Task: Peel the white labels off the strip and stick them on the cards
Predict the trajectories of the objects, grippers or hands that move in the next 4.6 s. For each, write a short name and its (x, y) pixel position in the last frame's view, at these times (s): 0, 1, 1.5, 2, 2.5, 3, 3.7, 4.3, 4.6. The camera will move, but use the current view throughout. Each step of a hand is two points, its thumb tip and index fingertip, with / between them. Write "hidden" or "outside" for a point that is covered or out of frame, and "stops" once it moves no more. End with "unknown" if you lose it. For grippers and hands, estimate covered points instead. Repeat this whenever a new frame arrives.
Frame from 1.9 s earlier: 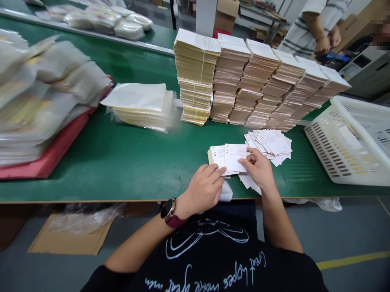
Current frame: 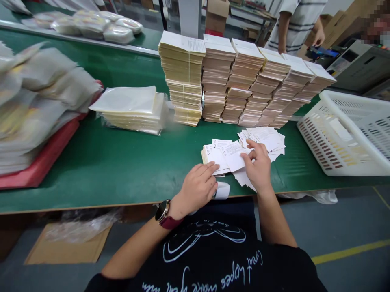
white label strip: (222, 191) (219, 196) (209, 195) (220, 196) (219, 192) (219, 191) (219, 191) (213, 190) (213, 191)
printed white card: (236, 156) (249, 165) (249, 165) (249, 165) hidden hidden hidden hidden hidden
printed white card: (218, 157) (218, 157) (218, 157) (218, 157) (218, 157) (218, 157) (222, 154) (247, 166) (247, 166)
small white label: hidden hidden hidden (247, 177) (234, 159) (224, 158) (226, 160) hidden hidden
left hand: (217, 181)/(215, 184) (206, 184)/(218, 184) (211, 185)/(210, 190) (206, 183)/(212, 185) (210, 187)/(216, 188) (210, 186)/(216, 186) (209, 186)/(217, 187) (206, 181)/(208, 188) (205, 185)/(213, 180)
right hand: (246, 155)/(247, 141) (222, 185)/(218, 177) (216, 188)/(212, 183) (253, 184)/(253, 186) (237, 154)/(237, 153) (228, 152)/(228, 152) (226, 154)/(231, 158) (224, 187)/(222, 184) (221, 186)/(219, 181)

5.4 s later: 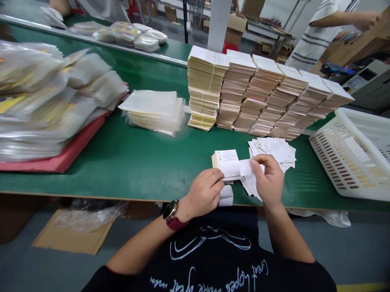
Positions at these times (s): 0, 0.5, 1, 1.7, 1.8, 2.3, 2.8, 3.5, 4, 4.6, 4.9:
white label strip: (226, 195) (226, 196) (226, 196) (227, 197) (227, 196) (227, 197) (228, 196) (233, 200) (228, 196) stops
printed white card: (229, 161) (229, 161) (229, 161) (229, 161) (230, 163) (234, 163) (256, 176) (256, 176) hidden hidden hidden
small white label: (246, 167) (231, 166) (229, 167) (232, 168) (232, 168) (236, 168) hidden hidden hidden hidden hidden
small white label: hidden hidden hidden hidden hidden hidden hidden (253, 174) (233, 166) stops
right hand: (253, 163)/(253, 164) (237, 161)/(236, 164) (236, 161)/(235, 164) (239, 160)/(243, 154) (234, 162)/(239, 163) (243, 162)/(247, 166) (238, 192)/(238, 187) (262, 174)/(260, 176) (239, 161)/(238, 163) (234, 161)/(241, 165) (242, 159)/(242, 165)

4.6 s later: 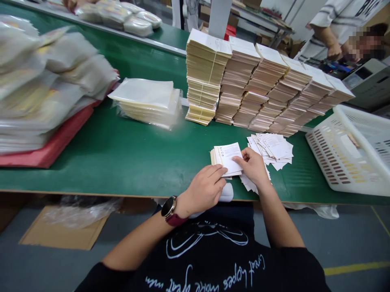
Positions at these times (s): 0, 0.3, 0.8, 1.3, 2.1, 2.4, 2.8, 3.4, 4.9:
printed white card: (231, 157) (232, 158) (247, 160) (258, 170) (258, 170) hidden hidden hidden hidden
printed white card: hidden hidden (228, 159) (228, 159) (228, 159) (228, 159) (228, 159) (233, 159) (264, 164)
small white label: (233, 162) (234, 163) (248, 165) hidden hidden hidden hidden hidden hidden
small white label: hidden hidden hidden hidden (241, 162) (234, 164) (231, 164) (234, 163) hidden
right hand: (233, 157)/(240, 160) (241, 155)/(241, 161) (256, 157)/(256, 144) (234, 188)/(232, 186) (250, 158)/(248, 161) (241, 160)/(239, 161) (239, 158)/(240, 153) (242, 156)/(240, 159) (266, 176)/(264, 176)

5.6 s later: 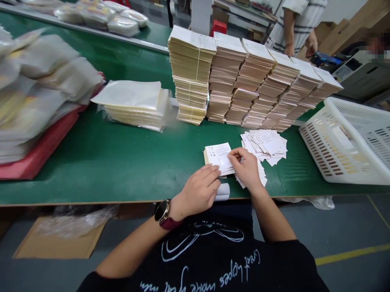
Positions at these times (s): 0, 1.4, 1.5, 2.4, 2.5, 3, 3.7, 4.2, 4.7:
printed white card: hidden (219, 158) (219, 158) (219, 158) (219, 158) (219, 158) (225, 157) (249, 165) (249, 165)
right hand: (231, 156)/(229, 158) (240, 178)/(242, 168) (231, 186)/(230, 182) (228, 156)/(228, 158) (227, 157)/(227, 158) (226, 157)/(225, 154) (232, 154)/(234, 160) (235, 183)/(234, 178) (236, 188)/(236, 192)

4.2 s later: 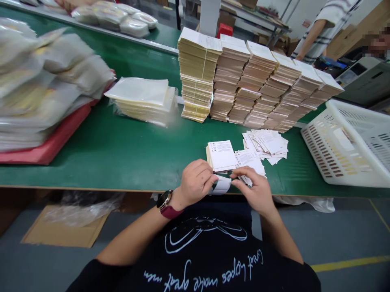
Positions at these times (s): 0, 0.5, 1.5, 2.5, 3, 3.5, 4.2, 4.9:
printed white card: (222, 154) (222, 154) (222, 154) (249, 167) (247, 163) (247, 163) hidden hidden
small white label: hidden hidden (226, 156) (251, 172) hidden hidden hidden hidden
small white label: hidden hidden hidden hidden hidden (228, 178) (224, 157) (225, 161)
left hand: (217, 175)/(213, 180) (216, 178)/(221, 179) (218, 178)/(218, 179) (211, 174)/(212, 180) (212, 178)/(223, 176) (215, 176)/(217, 176) stops
right hand: (235, 177)/(235, 172) (236, 181)/(235, 185) (229, 150)/(231, 151) (251, 167)/(254, 158) (227, 181)/(230, 182) (243, 177)/(245, 182) (225, 150)/(229, 151) (225, 156)/(234, 157)

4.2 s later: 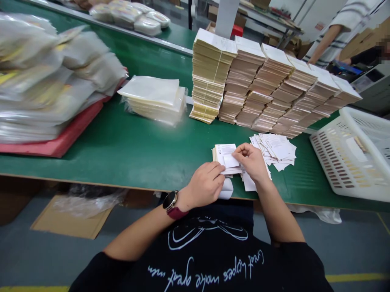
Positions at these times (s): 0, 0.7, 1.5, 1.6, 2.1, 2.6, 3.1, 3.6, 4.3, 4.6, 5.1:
printed white card: (227, 157) (229, 159) (249, 159) (256, 167) (258, 169) (258, 169) hidden hidden hidden hidden hidden
printed white card: hidden hidden (231, 158) (231, 158) (231, 158) (231, 158) (231, 158) (230, 159) (252, 160) (256, 173) (261, 170)
small white label: (231, 161) (232, 164) (250, 163) (256, 171) hidden hidden hidden hidden hidden hidden hidden
small white label: hidden hidden hidden hidden hidden (258, 174) (233, 161) (233, 163) (253, 164) (257, 178) hidden
left hand: (221, 180)/(223, 181) (222, 181)/(225, 181) (223, 181)/(224, 182) (223, 180)/(222, 183) (221, 181)/(229, 178) (223, 182)/(222, 185) (223, 183)/(223, 184) (223, 183)/(223, 183) (223, 183)/(223, 183) (221, 179)/(220, 184) (220, 182)/(232, 180)
right hand: (232, 153)/(237, 155) (232, 159)/(240, 160) (254, 157)/(257, 158) (258, 162)/(262, 158) (236, 184)/(237, 185) (264, 171)/(265, 174) (237, 156)/(239, 157) (234, 157)/(241, 155) (258, 159)/(262, 168) (259, 171)/(265, 166) (235, 184)/(235, 181)

